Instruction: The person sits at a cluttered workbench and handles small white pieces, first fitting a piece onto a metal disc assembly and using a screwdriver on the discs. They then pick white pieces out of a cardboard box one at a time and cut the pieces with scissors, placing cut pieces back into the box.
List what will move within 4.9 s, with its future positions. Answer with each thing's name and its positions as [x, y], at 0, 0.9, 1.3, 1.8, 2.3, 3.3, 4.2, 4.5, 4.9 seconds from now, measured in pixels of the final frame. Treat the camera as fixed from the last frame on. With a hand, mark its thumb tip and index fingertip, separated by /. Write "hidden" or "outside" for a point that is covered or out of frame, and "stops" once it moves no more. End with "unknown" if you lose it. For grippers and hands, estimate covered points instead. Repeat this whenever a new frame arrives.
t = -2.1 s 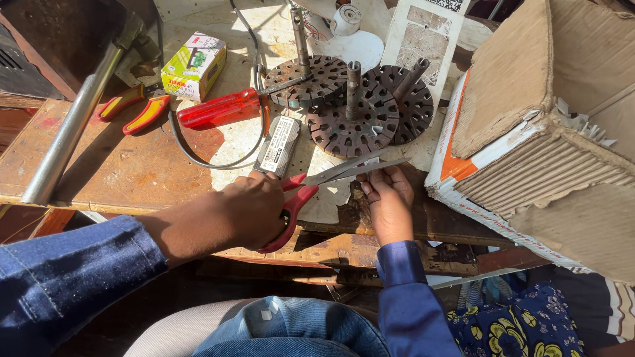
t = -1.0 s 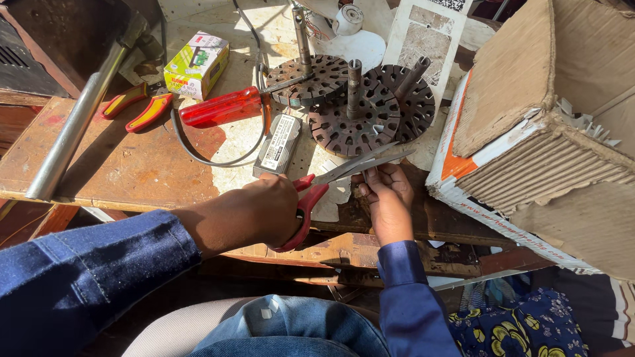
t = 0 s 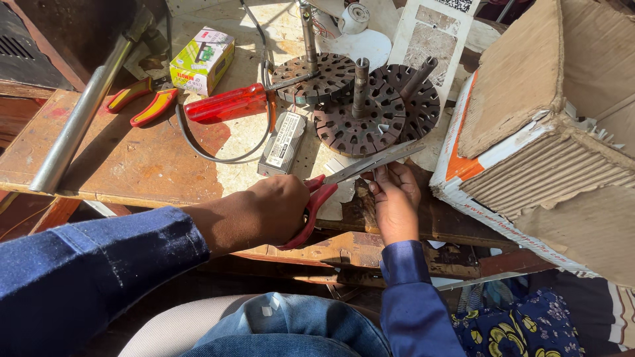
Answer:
red-handled scissors: [330, 179] [318, 158] [325, 159] [321, 163] [319, 161] [319, 159] [317, 182] [322, 186] [332, 188]
small white plastic piece: [375, 170] [367, 159] [364, 163] [362, 167] [361, 164] [362, 162] [364, 177] [369, 178] [374, 181]
left hand: [301, 219]/[292, 206] [281, 200]/[260, 177] [289, 198]/[269, 174] [282, 200]/[264, 184] [285, 185]/[287, 169] [278, 195]/[261, 167] [289, 229]/[268, 214] [294, 227]/[272, 223] [304, 222]/[285, 220]
right hand: [383, 169]/[386, 163] [374, 162]/[374, 153] [370, 164]/[366, 157] [366, 167]/[365, 160] [366, 163]/[366, 159] [368, 163]/[369, 154] [370, 175]/[370, 167] [373, 174]/[374, 168] [381, 176]/[384, 171]

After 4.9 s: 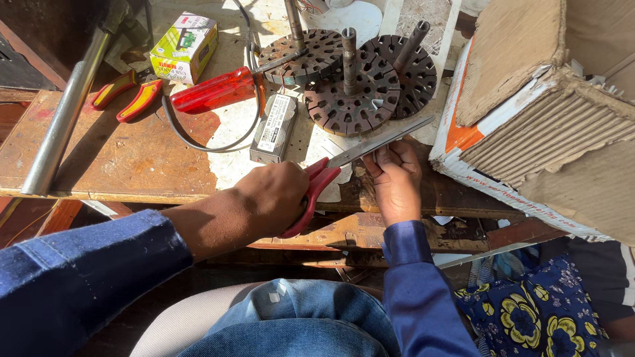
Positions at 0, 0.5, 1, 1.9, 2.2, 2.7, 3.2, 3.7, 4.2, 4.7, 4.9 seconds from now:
red-handled scissors: [333, 163] [323, 150] [315, 151] [312, 161] [314, 159] [316, 156] [318, 149] [301, 120] [311, 148] [317, 156] [315, 158]
small white plastic piece: [376, 154] [375, 143] [366, 145] [364, 148] [367, 148] [368, 146] [372, 150] [373, 138] [370, 142] [370, 148] [367, 150]
left hand: [307, 200]/[288, 199] [294, 195]/[271, 175] [284, 197]/[267, 194] [273, 206]/[282, 178] [277, 201]/[295, 168] [284, 196]/[270, 192] [275, 177]/[269, 166] [265, 157]/[249, 136] [273, 187]/[258, 161] [284, 204]/[262, 188] [289, 202]/[264, 182]
right hand: [383, 148]/[385, 143] [380, 145]/[382, 137] [370, 142]/[369, 135] [370, 144]/[369, 141] [371, 144]/[373, 140] [373, 144]/[374, 140] [377, 146]/[379, 135] [375, 138]/[375, 133] [374, 143]/[376, 135] [373, 147]/[373, 142] [372, 148]/[373, 144]

